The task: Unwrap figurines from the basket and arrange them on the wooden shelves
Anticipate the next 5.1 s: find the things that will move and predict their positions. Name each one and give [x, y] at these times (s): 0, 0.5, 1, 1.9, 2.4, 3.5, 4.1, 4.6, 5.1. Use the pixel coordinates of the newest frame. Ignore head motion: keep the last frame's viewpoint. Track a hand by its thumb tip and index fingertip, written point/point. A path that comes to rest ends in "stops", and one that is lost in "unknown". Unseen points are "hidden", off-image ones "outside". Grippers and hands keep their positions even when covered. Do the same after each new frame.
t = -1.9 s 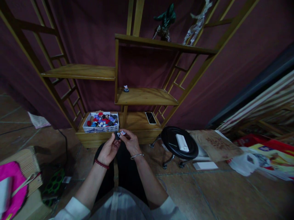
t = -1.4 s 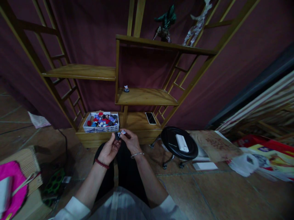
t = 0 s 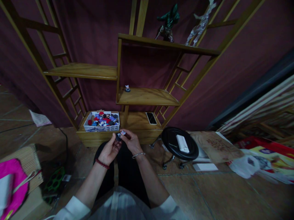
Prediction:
right hand: [122, 136]/[120, 131] [121, 136]/[119, 131] [121, 136]/[118, 132] [120, 137]/[116, 133] [119, 138]/[116, 133] [120, 138]/[117, 133] [119, 138]/[117, 133] [119, 139]/[117, 134] [119, 139]/[116, 136]

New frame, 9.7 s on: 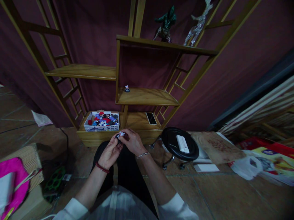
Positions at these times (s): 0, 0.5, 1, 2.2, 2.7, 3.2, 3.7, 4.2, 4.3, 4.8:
small white cat figurine on black base: [120, 136] [120, 135] [120, 135] [122, 132] [123, 130] [125, 127] [130, 122] [133, 118] [134, 118] [137, 113]
left hand: [118, 139]/[118, 134] [117, 138]/[118, 134] [117, 138]/[118, 134] [119, 135]/[120, 131] [120, 133]/[120, 131] [122, 130]/[123, 127] [126, 124]/[126, 121] [129, 121]/[129, 119] [130, 120]/[130, 118] [133, 115]/[132, 114]
right hand: [119, 137]/[119, 133] [120, 137]/[119, 133] [120, 137]/[120, 133] [123, 135]/[122, 130] [122, 137]/[122, 129] [125, 132]/[125, 125] [129, 127]/[129, 121] [133, 123]/[132, 117] [134, 123]/[133, 117] [136, 118]/[136, 112]

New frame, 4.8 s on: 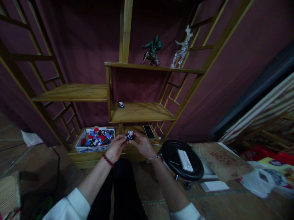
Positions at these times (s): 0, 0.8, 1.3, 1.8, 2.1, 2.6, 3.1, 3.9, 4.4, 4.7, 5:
small white cat figurine on black base: [130, 135] [135, 125] [137, 118] [137, 113] [135, 111] [135, 108] [134, 106] [132, 105] stops
left hand: [126, 137]/[125, 136] [132, 127]/[131, 125] [133, 123]/[135, 118] [132, 118]/[135, 113] [131, 117]/[135, 111] [133, 114]/[134, 108] [134, 113]/[132, 108] stops
right hand: [129, 141]/[129, 134] [134, 130]/[134, 123] [137, 123]/[136, 117] [136, 117]/[135, 112] [135, 115]/[135, 110] [134, 111]/[134, 107] [132, 109]/[133, 106] stops

